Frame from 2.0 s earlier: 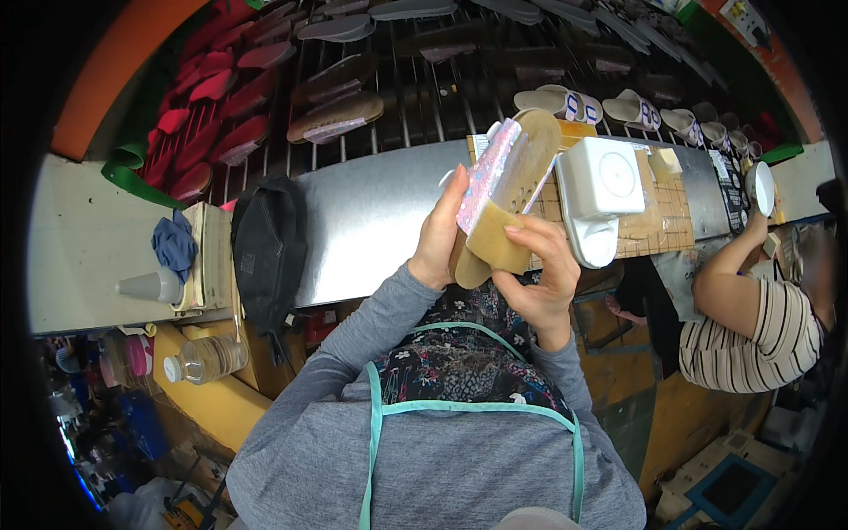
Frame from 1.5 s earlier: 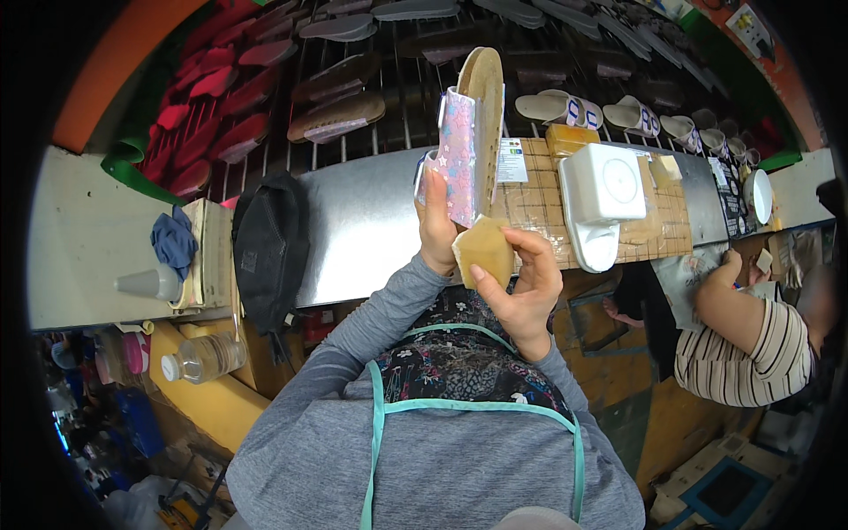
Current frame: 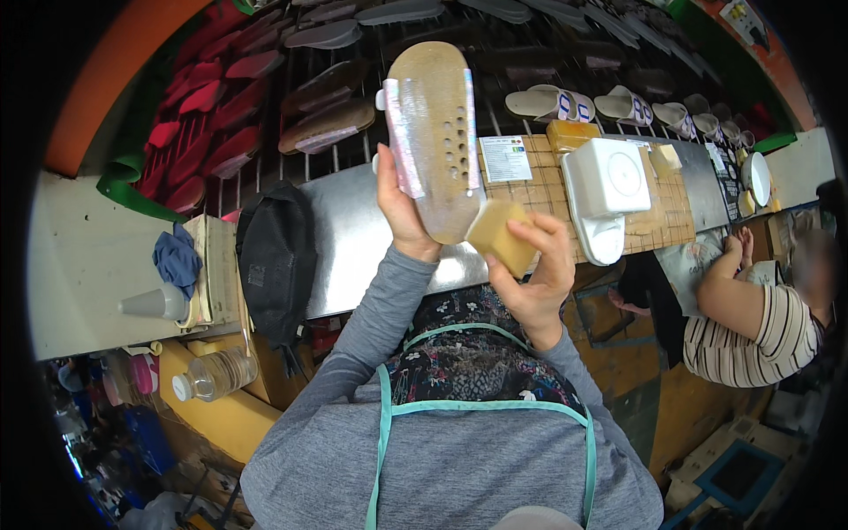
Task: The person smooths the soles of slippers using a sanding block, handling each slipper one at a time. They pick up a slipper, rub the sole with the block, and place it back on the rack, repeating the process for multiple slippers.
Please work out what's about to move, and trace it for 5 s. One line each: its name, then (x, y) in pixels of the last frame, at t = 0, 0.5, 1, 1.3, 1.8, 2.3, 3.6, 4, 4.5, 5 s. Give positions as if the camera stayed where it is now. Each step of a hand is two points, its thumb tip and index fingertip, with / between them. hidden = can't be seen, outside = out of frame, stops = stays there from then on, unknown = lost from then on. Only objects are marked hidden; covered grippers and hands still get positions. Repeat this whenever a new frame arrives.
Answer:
tan-soled slipper with pink patterned strap: (432, 140) (444, 143) (351, 204) (421, 207) (499, 229) (500, 258) (470, 147) (452, 150) (468, 172) (447, 178)
yellow sanding block: (502, 235) (541, 251) (617, 262) (611, 266) (514, 311) (532, 228) (503, 259) (505, 228) (508, 228) (541, 248)
left hand: (377, 150)/(420, 124) (370, 147)/(415, 127) (305, 190)/(336, 144) (391, 185)/(412, 153) (470, 158)/(496, 177) (492, 177)/(516, 204) (411, 87)/(449, 113) (385, 97)/(425, 112) (407, 108)/(446, 118) (370, 126)/(424, 107)
right hand: (490, 257)/(501, 224) (533, 268)/(543, 239) (608, 266)/(627, 250) (602, 266)/(617, 246) (514, 321)/(517, 281) (527, 252)/(539, 218) (499, 277)/(512, 239) (505, 257)/(514, 219) (509, 254)/(514, 222) (522, 252)/(558, 234)

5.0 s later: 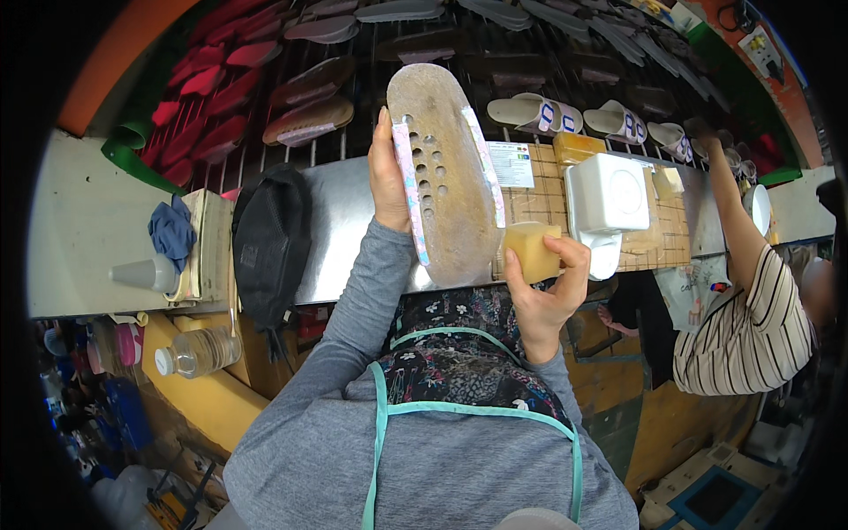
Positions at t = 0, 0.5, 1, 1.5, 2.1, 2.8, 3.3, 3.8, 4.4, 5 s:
tan-soled slipper with pink patterned strap: (445, 175) (455, 171) (451, 153) (449, 123) (417, 91) stops
yellow sanding block: (531, 252) (500, 219) (496, 266) (499, 289) (557, 274) (587, 232) (593, 235) (605, 232) stops
left hand: (376, 118)/(430, 105) (406, 102)/(447, 106) (403, 90)/(430, 104) (394, 81)/(407, 87) (394, 109)/(395, 99) (596, 133)/(582, 139) (611, 179)/(608, 174) (611, 167)/(614, 164) (614, 185)/(611, 176) (618, 175)/(612, 186)
right hand: (512, 254)/(549, 239) (496, 243)/(505, 210) (489, 286)/(492, 260) (508, 304)/(499, 281) (549, 289)/(578, 259) (601, 241)/(582, 211) (609, 246)/(588, 216) (613, 245)/(591, 216) (617, 242)/(593, 218) (611, 235)/(594, 219)

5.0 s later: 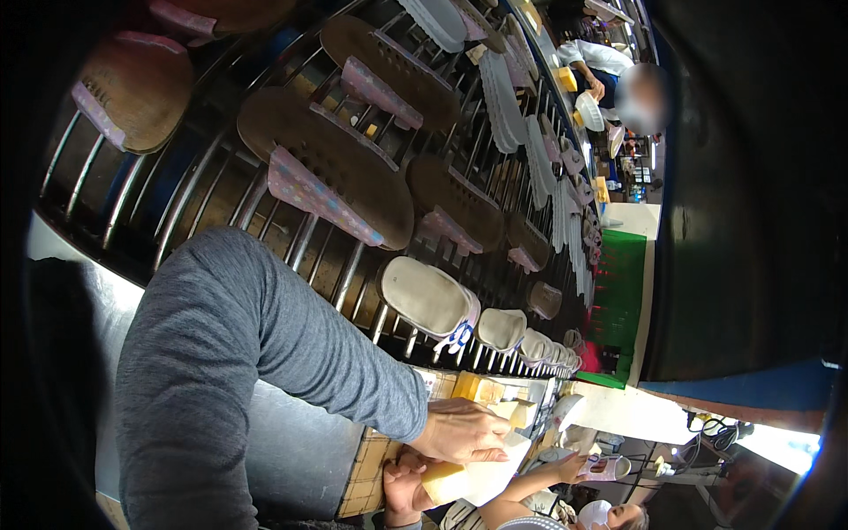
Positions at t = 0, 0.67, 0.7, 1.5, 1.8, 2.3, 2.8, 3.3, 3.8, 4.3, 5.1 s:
yellow sanding block: (445, 481) (447, 484) (447, 484) (450, 480) (451, 479) (450, 478) (454, 477) (457, 477) (456, 466) stops
left hand: (503, 463)/(481, 448) (507, 446)/(500, 438) (508, 446)/(500, 437) (522, 440)/(519, 432) (518, 443)/(523, 432) (517, 442)/(498, 436) (520, 441)/(507, 436) (521, 442)/(512, 435) (524, 441)/(511, 436) (523, 437)/(512, 433) (524, 436)/(517, 428)
right hand: (449, 479)/(440, 460) (453, 473)/(452, 455) (454, 471)/(453, 455) (451, 470)/(447, 451) (456, 470)/(455, 453) (450, 469)/(446, 451) (456, 464)/(451, 448) (456, 463)/(451, 450) (454, 469)/(447, 452) (452, 460)/(447, 444) (458, 458)/(457, 447)

